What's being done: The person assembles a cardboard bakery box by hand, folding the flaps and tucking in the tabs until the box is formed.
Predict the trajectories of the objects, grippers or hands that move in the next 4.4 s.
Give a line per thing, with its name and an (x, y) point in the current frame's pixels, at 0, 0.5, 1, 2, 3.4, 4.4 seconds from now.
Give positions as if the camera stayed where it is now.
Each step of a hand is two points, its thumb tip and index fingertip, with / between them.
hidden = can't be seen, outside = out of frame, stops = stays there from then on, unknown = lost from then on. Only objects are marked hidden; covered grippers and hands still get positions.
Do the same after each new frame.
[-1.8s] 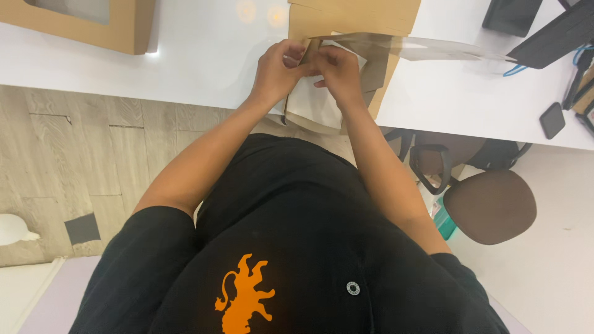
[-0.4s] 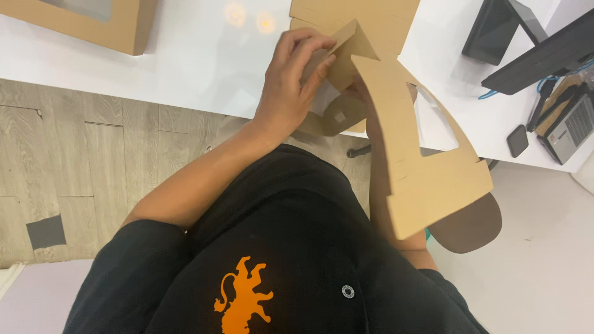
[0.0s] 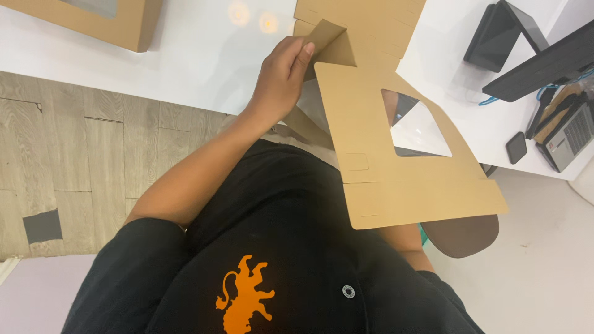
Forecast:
brown cardboard window box with white liner: (376, 116) (381, 106) (387, 99) (374, 96) (433, 116) (322, 50)
left hand: (309, 45)/(297, 68) (335, 65)/(340, 52) (339, 79)/(347, 68) (331, 67)/(328, 62) (398, 117)/(398, 99) (381, 45)/(334, 47)
right hand: (351, 122)/(345, 111) (347, 127)/(340, 116) (347, 121)/(340, 109) (331, 120)/(325, 111) (391, 101)/(379, 96) (357, 92)/(358, 80)

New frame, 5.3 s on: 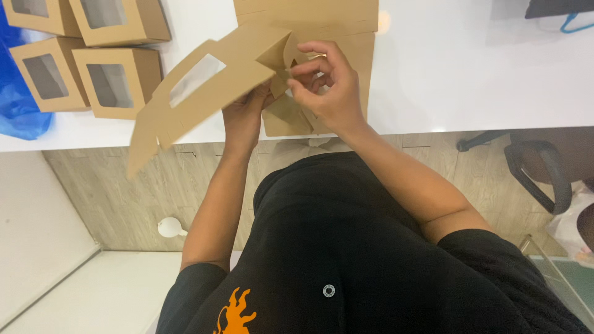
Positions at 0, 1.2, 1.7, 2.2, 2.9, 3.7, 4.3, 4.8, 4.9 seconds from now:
brown cardboard window box with white liner: (246, 82) (208, 111) (166, 117) (127, 117) (115, 115) (156, 125) (177, 132) (186, 115) (181, 115)
left hand: (267, 79)/(268, 69) (230, 114)/(233, 104) (203, 133)/(209, 124) (190, 136)/(197, 128) (186, 136)/(193, 130) (247, 144)/(253, 140) (257, 140)/(263, 138) (263, 112)/(270, 112) (260, 113)/(266, 114)
right hand: (290, 82)/(299, 52) (241, 105)/(247, 63) (181, 135)/(187, 90) (138, 147)/(142, 119) (139, 146)/(127, 123) (239, 162)/(254, 144) (234, 166)/(242, 101) (213, 125)/(211, 71) (209, 121)/(210, 76)

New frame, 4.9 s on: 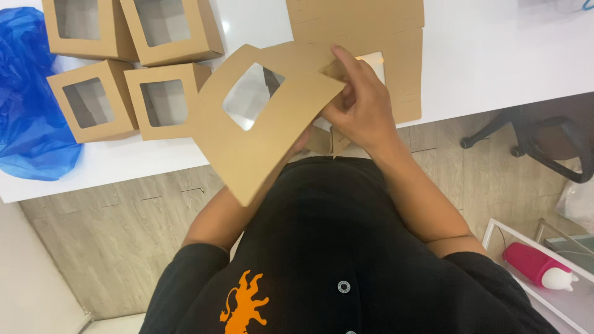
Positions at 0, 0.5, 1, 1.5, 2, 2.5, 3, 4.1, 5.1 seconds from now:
brown cardboard window box with white liner: (274, 107) (322, 70) (335, 74) (347, 64) (344, 55) (324, 41) (297, 40) (328, 46) (288, 66)
left hand: (343, 101)/(351, 100) (364, 103)/(357, 88) (329, 115)/(330, 96) (341, 122)/(350, 86) (284, 33)/(252, 11) (274, 19)/outside outside (261, 5)/outside (209, 14)/(221, 15)
right hand: (321, 101)/(333, 50) (357, 83)/(362, 74) (366, 73)/(379, 66) (390, 47)/(388, 41) outside (380, 3)/outside (346, 35)/(337, 24) outside outside

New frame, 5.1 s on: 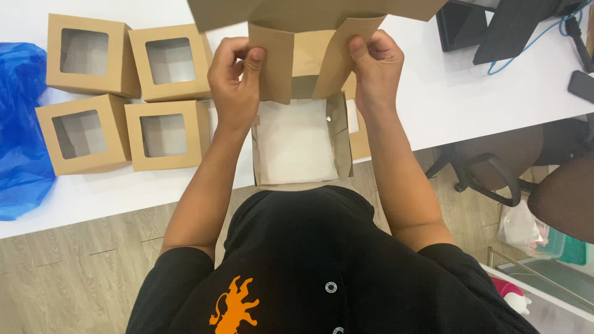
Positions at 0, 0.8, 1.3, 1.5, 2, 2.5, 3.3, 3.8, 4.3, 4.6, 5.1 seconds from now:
brown cardboard window box with white liner: (306, 93) (345, 78) (366, 88) (364, 99) (320, 112) (310, 115) (316, 118) (331, 115) (326, 115) (325, 110) (322, 109)
left hand: (258, 49)/(259, 53) (339, 79)/(313, 42) (322, 82)/(289, 36) (307, 71)/(310, 50) (265, 96)/(292, 96) (308, 113)/(298, 78) (309, 98)/(301, 84) (306, 97)/(304, 87) (303, 92)/(297, 99) (303, 124)/(281, 57) (284, 122)/(280, 93)
right hand: (355, 38)/(354, 47) (369, 72)/(370, 69) (412, 51)/(436, 7) (412, 46)/(421, 26) (343, 104)/(329, 73) (346, 90)/(322, 79) (351, 110)/(337, 72) (366, 102)/(356, 62) (343, 90)/(343, 76) (345, 75)/(353, 51) (305, 112)/(303, 108)

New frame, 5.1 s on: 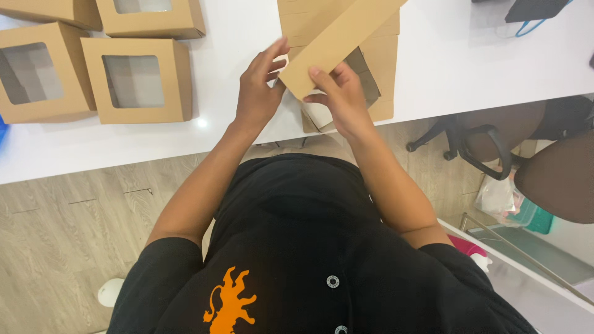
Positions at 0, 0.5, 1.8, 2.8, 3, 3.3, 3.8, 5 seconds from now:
brown cardboard window box with white liner: (334, 65) (323, 66) (316, 66) (316, 69) (313, 67) (312, 67) (309, 62) (321, 50)
left hand: (285, 78)/(285, 40) (286, 75)/(299, 61) (308, 67)/(313, 56) (305, 66)/(308, 60) (304, 66)/(307, 61) (297, 67)/(302, 61) (297, 65)/(299, 59) (289, 45)/(295, 37)
right hand: (314, 68)/(311, 62) (325, 70)/(344, 50) (328, 65)/(347, 37) (323, 69)/(341, 45) (320, 69)/(344, 42) (321, 68)/(346, 44) (314, 63)/(338, 38) (308, 56)/(323, 39)

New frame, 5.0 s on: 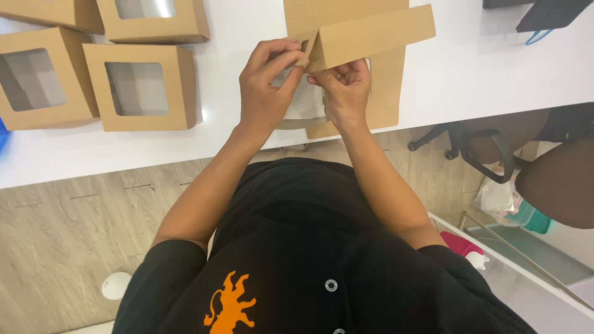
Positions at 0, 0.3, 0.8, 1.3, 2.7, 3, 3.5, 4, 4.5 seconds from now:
brown cardboard window box with white liner: (329, 67) (330, 57) (332, 56) (312, 55) (335, 68) (332, 68) (328, 56) (323, 45) (335, 36)
left hand: (298, 63)/(304, 56) (312, 68)/(298, 39) (284, 62)/(277, 31) (248, 40)/(217, 19) (356, 68)/(340, 52) (358, 86)/(348, 71) (343, 82)/(329, 65) (352, 57)/(325, 78) (346, 63)/(337, 77)
right hand: (315, 70)/(331, 53) (315, 54)/(319, 61) (294, 56)/(290, 56) (369, 46)/(380, 29) (370, 75)/(392, 37) (359, 83)/(387, 54) (372, 76)/(371, 76) (367, 63)/(378, 48) (363, 67)/(398, 33)

